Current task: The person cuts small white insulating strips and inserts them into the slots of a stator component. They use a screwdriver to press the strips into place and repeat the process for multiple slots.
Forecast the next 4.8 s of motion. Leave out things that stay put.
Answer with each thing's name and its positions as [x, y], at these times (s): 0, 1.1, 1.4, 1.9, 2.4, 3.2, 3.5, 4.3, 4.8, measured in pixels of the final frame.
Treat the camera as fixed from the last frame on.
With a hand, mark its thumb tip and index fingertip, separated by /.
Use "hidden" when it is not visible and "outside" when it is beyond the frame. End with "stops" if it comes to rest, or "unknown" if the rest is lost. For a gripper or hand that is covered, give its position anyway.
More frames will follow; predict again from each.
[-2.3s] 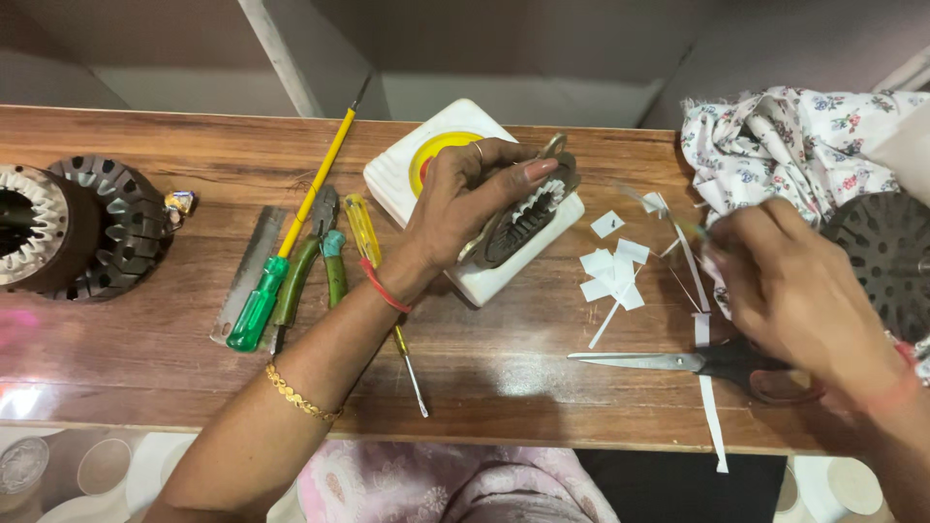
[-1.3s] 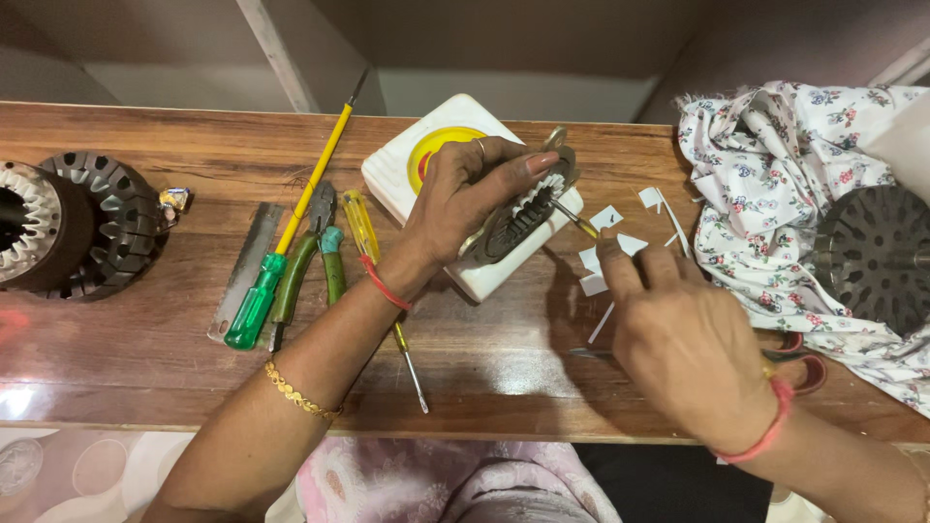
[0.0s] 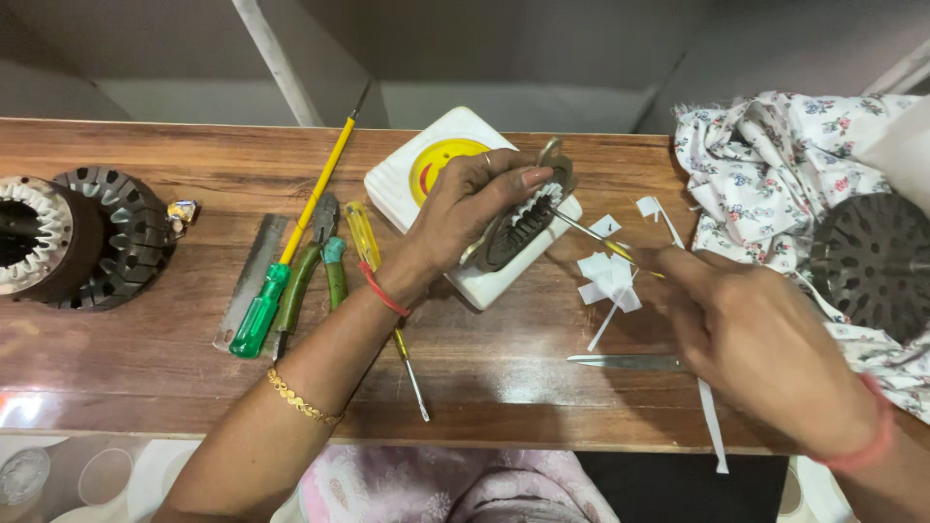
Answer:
large yellow-handled screwdriver: [639, 264] [583, 216] [599, 218] [621, 246] [651, 271] [599, 227] [609, 221] [631, 246] [706, 225]
left hand: [533, 176]/[549, 173] [537, 178]/[554, 184] [539, 179]/[550, 188] [537, 180]/[559, 187] [540, 181]/[560, 188] [537, 197]/[536, 148] [529, 211]/[549, 186] [548, 203]/[557, 186] [552, 200]/[557, 178]
right hand: [660, 301]/[645, 256] [637, 283]/[601, 219] [634, 247]/[616, 228] [648, 276]/[618, 234] [673, 315]/[668, 276] [646, 309]/[614, 224] [660, 293]/[616, 211] [671, 309]/[654, 256] [709, 242]/[725, 219]

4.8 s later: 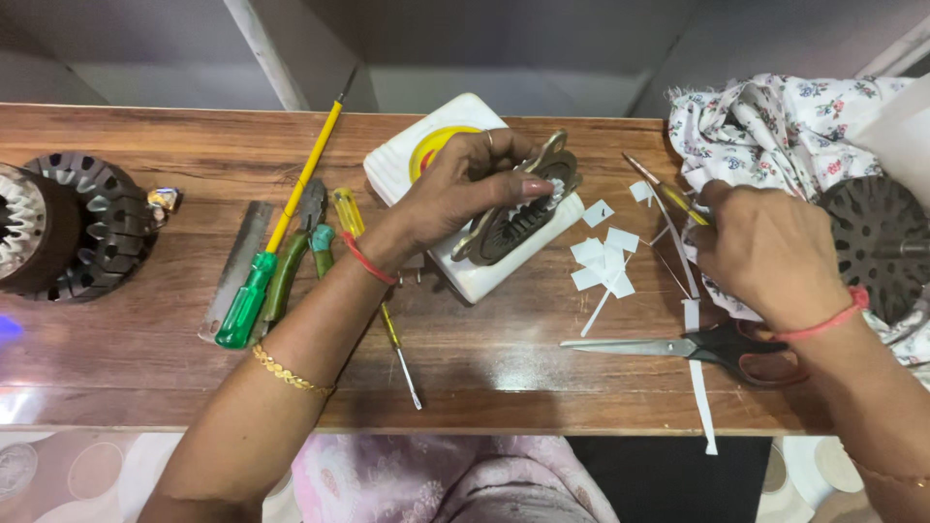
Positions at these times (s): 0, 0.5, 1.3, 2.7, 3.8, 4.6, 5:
large yellow-handled screwdriver: [695, 215] [640, 157] stops
small white insulating paper piece: hidden hidden [587, 278] [595, 257] [587, 268] stops
left hand: [540, 189]/[545, 167] [565, 392]/[583, 356] [567, 305]/[565, 258] [586, 268]/[584, 261] [572, 271]/[579, 267] [584, 270]/[592, 270] [586, 269]/[591, 268]
right hand: [698, 233]/[714, 209] [585, 269]/[591, 244] [598, 267]/[592, 245] [609, 267]/[605, 260] [609, 273]/[597, 267] [605, 269]/[606, 270] [600, 272]/[603, 272]

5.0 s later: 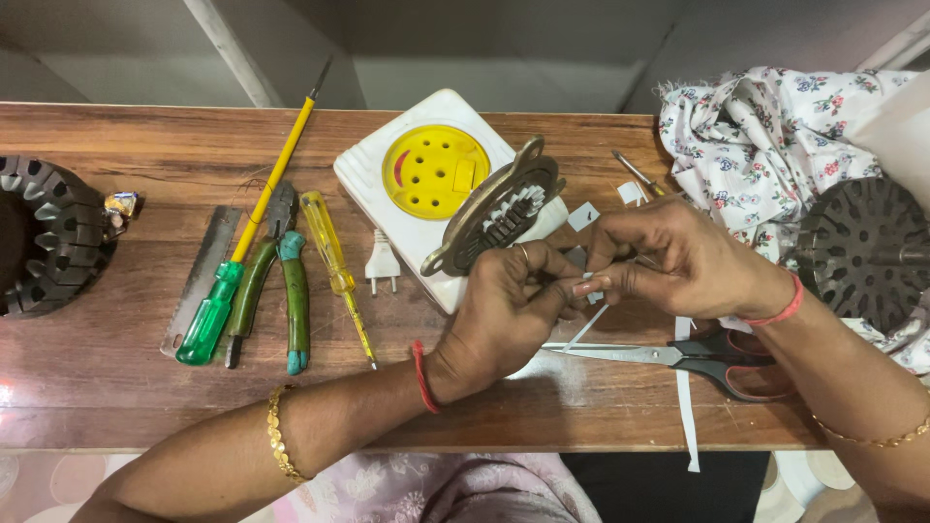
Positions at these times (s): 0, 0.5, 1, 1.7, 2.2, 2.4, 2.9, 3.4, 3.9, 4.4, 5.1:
black and red handled scissors: [677, 354] [677, 354] [677, 354] [677, 354] [677, 354] [677, 354] [677, 354] [677, 354] [677, 354] [677, 354] [626, 331]
small white insulating paper piece: [590, 285] [587, 284] [596, 293] [594, 272] [583, 282] [578, 292] [574, 285] [580, 274] [575, 293] [572, 293] [568, 281]
left hand: [582, 285]/[587, 282] [572, 288]/[581, 289] [571, 293]/[574, 297] [594, 289]/[587, 279] [568, 289]/[568, 267] [559, 282]/[576, 271] [559, 274]/[587, 252] [577, 279]/[587, 244] [567, 277]/[565, 280] [583, 268]/[584, 280] [541, 327]/[548, 312]
right hand: [597, 287]/[600, 286] [603, 288]/[601, 292] [613, 311]/[596, 298] [605, 283]/[613, 277] [590, 272]/[577, 242] [608, 253]/[602, 228] [596, 290]/[591, 283] [601, 285]/[599, 278] [590, 300]/[601, 295] [588, 303]/[593, 296] [663, 362]/[635, 314]

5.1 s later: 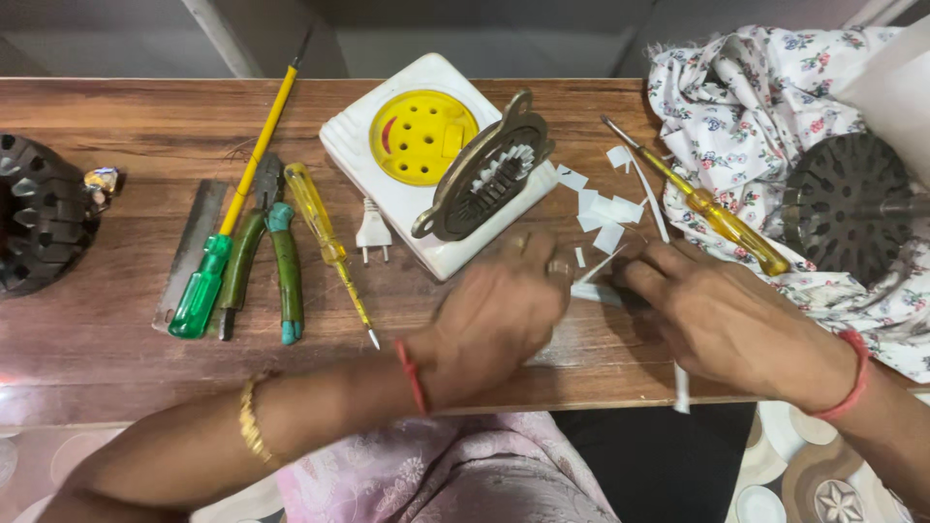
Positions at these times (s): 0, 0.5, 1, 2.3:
black and red handled scissors: [618, 296] [620, 265] [632, 284] [624, 259]
left hand: [533, 297]/[539, 281] [525, 294]/[541, 259] [530, 313]/[518, 296] [538, 310]/[558, 266]
right hand: [655, 327]/[627, 281] [644, 305]/[632, 252] [661, 322]/[588, 283] [619, 277]/[644, 252]

